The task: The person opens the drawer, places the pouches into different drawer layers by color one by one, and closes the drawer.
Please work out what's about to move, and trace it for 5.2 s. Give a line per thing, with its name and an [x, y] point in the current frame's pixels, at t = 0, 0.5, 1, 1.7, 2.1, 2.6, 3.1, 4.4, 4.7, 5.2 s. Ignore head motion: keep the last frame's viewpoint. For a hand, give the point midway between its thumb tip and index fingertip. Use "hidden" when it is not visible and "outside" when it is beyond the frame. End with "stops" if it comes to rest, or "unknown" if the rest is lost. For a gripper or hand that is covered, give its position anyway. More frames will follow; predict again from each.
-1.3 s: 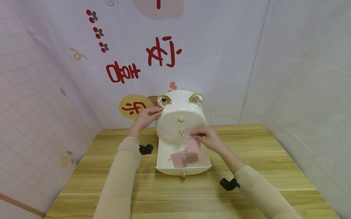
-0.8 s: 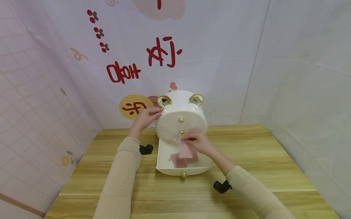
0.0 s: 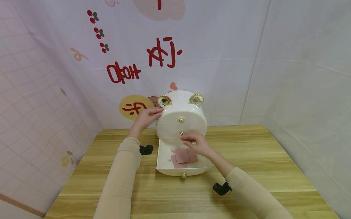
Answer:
white drawer with gold knob: [183, 165] [183, 165] [183, 165] [183, 165] [184, 165] [183, 165] [184, 159] [181, 145] stops
right hand: [182, 142] [187, 145] [189, 156] [187, 177] [185, 179] [184, 179] [185, 172] [182, 150] [181, 148] [181, 146]

